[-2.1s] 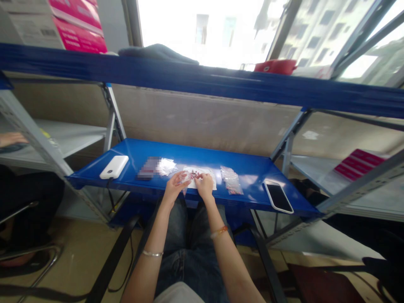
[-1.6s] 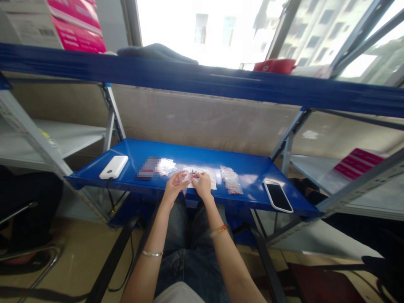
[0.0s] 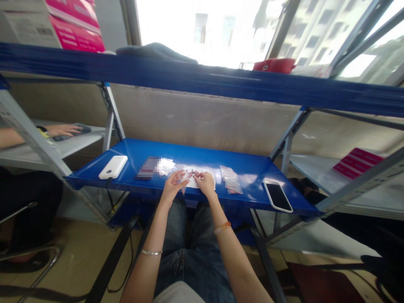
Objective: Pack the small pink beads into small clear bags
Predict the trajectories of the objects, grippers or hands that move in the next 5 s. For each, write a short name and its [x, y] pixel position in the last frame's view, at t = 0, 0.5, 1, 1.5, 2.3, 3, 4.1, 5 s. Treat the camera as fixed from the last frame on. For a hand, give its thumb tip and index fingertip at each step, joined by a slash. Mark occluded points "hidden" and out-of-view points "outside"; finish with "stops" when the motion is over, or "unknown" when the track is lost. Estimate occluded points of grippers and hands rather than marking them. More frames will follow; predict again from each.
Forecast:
small clear zip bag: [183, 183] [183, 182] [187, 182] [188, 182] [193, 187] stops
left hand: [189, 181]/[184, 171] [189, 181]/[184, 171] [194, 183]/[188, 172] [193, 181]/[187, 171] [190, 176]/[189, 177] [190, 177]/[189, 177] [193, 178]/[193, 179] [196, 180]/[195, 179]
right hand: [196, 177]/[197, 177] [198, 176]/[199, 176] [193, 170]/[194, 173] [189, 189]/[195, 172] [196, 182]/[196, 178] [204, 177]/[203, 179] [202, 181]/[201, 181] [200, 182]/[200, 181]

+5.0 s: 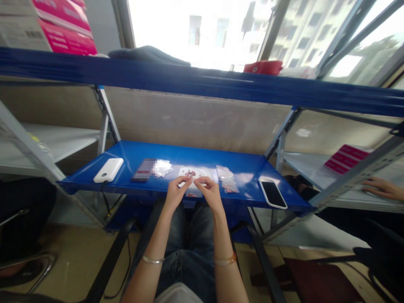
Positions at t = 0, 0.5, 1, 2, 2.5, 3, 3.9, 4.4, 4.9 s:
small clear zip bag: [193, 188] [193, 187] [195, 186] [197, 188] [207, 184] [230, 185] [227, 182] stops
left hand: [192, 180]/[192, 180] [192, 180]/[192, 180] [192, 179]/[193, 178] [191, 178]/[192, 178] [198, 178]/[196, 174] [228, 205]/[231, 194] [204, 180]/[206, 175] [173, 181]/[169, 176] [169, 181]/[164, 174]
right hand: [196, 182]/[196, 181] [196, 181]/[195, 181] [198, 180]/[198, 179] [203, 182]/[196, 185] [214, 184]/[212, 186] [238, 189]/[238, 186] [233, 186]/[236, 179] [186, 185]/[182, 181] [184, 187]/[180, 183]

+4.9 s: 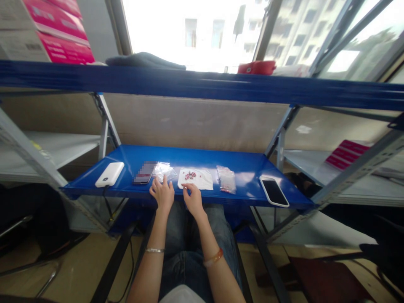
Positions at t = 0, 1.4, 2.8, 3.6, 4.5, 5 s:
small clear zip bag: [162, 173] [195, 180] [196, 186] [193, 185] [194, 191] [184, 187]
left hand: [170, 183]/[165, 176] [195, 182]/[197, 177] [196, 183]/[198, 185] [192, 181]/[194, 180] [195, 196]/[201, 178] [193, 191]/[186, 176]
right hand: [185, 188]/[180, 185] [198, 180]/[198, 179] [198, 182]/[199, 186] [197, 183]/[196, 182] [197, 193]/[197, 181] [205, 178]/[204, 175]

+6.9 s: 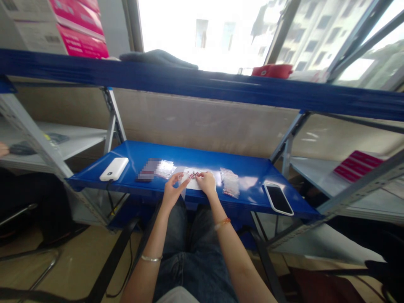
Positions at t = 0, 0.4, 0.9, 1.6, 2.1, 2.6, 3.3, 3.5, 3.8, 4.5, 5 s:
right hand: [197, 176]/[198, 176] [194, 170]/[195, 171] [190, 168]/[190, 168] [189, 172]/[188, 172] [185, 166]/[186, 167] [192, 174]/[191, 175] [192, 181]/[192, 181] [192, 178]/[192, 179] [188, 172]/[190, 173] [199, 178]/[200, 177] [197, 178]/[199, 178]

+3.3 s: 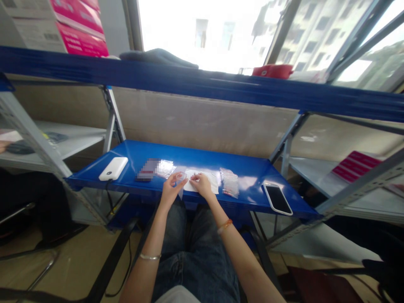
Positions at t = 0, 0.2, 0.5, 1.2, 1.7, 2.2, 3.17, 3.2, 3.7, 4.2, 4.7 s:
left hand: [186, 180]/[182, 173] [187, 180]/[182, 173] [192, 184]/[186, 175] [189, 182]/[184, 174] [189, 182]/[184, 174] [190, 182]/[185, 174] [194, 184]/[188, 176] stops
right hand: [191, 181]/[191, 181] [191, 178]/[192, 179] [188, 171]/[190, 172] [199, 177]/[199, 177] [197, 178]/[198, 178] [195, 179]/[195, 178] [197, 172]/[197, 172] [197, 173]/[197, 172] [196, 177]/[198, 175] [197, 174]/[197, 172] [196, 177]/[191, 173]

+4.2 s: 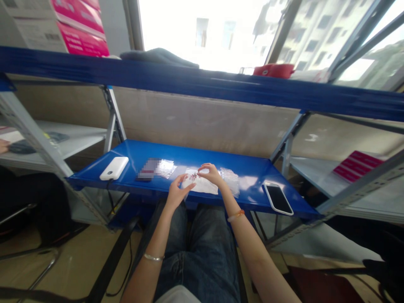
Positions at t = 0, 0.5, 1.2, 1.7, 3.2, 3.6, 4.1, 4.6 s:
small clear zip bag: [186, 187] [187, 186] [199, 190] stops
left hand: [195, 184]/[189, 176] [194, 183]/[189, 175] [194, 180]/[193, 180] [193, 179]/[191, 180] [195, 181]/[196, 183] stops
right hand: [197, 174]/[198, 172] [196, 177]/[192, 173] [202, 185]/[202, 181] [208, 180]/[206, 181] [204, 182]/[203, 183] [202, 183]/[201, 183] stops

